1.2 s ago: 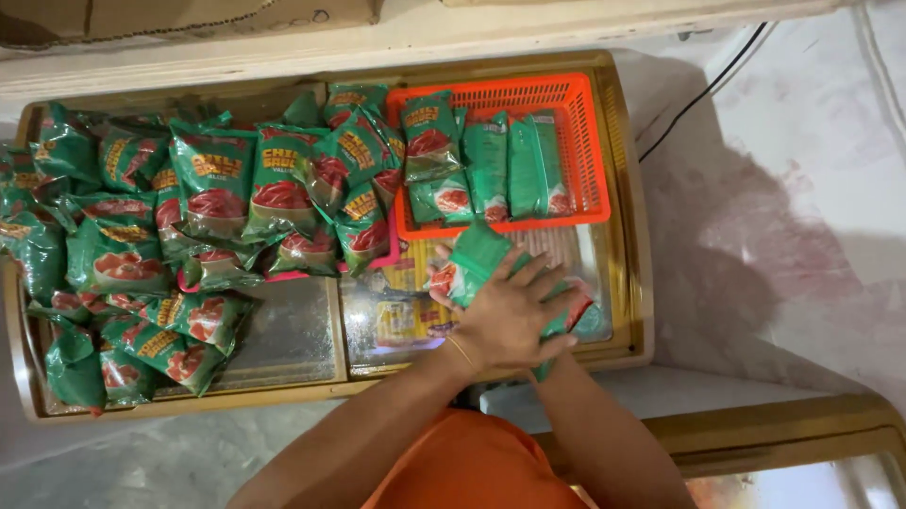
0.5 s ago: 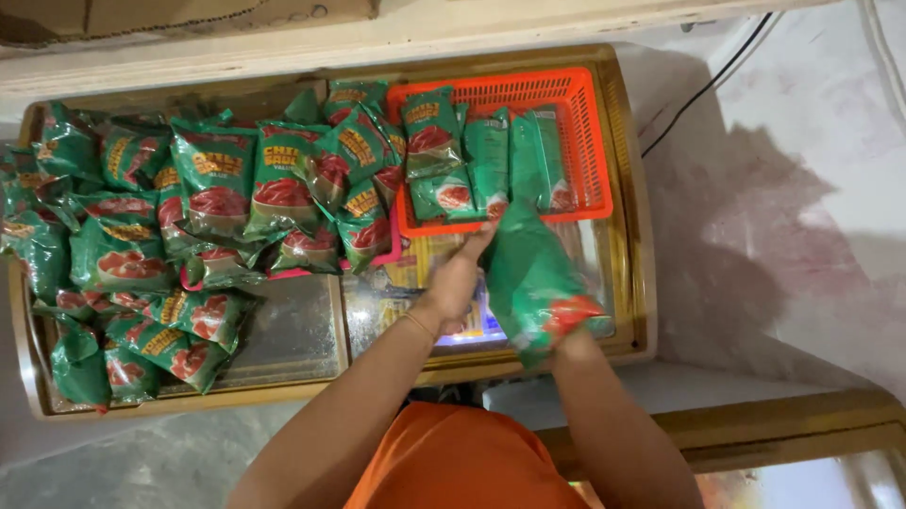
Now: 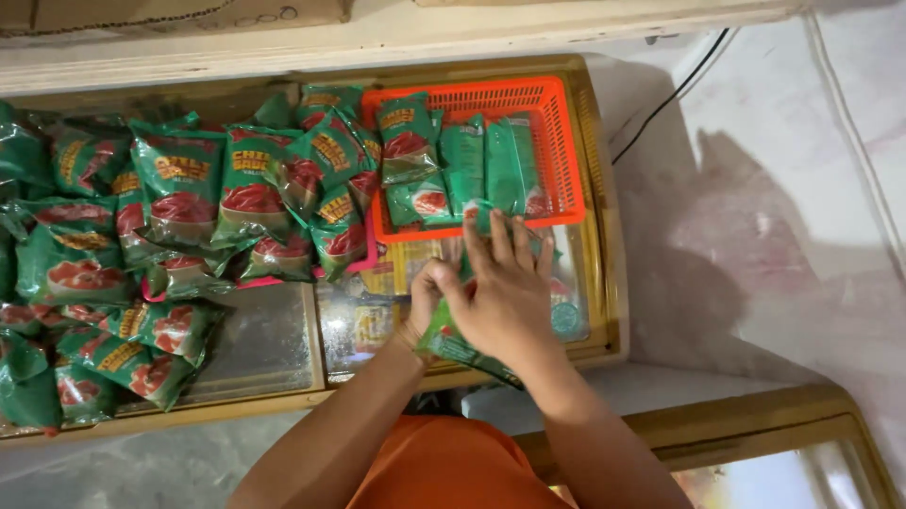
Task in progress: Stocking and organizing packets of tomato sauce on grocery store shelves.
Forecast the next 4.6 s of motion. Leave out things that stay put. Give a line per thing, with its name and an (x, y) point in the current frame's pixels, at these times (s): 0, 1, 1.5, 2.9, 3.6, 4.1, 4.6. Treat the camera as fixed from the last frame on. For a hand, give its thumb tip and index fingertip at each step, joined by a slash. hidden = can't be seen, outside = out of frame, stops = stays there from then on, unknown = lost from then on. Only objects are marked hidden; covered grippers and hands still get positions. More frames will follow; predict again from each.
green tomato sauce pouch: (484, 300) (519, 269) (515, 283) (516, 283) (511, 289) (560, 243) (724, 5)
left hand: (446, 263)/(474, 264) (486, 262)/(506, 252) (514, 294)/(516, 272) (565, 233)/(541, 166) (531, 197)/(493, 185) (602, 108)/(564, 121) outside
right hand: (439, 269)/(473, 224) (567, 190)/(534, 189) (592, 218)/(509, 189) (590, 242)/(514, 204) (599, 244)/(522, 210) (651, 202)/(554, 158) outside

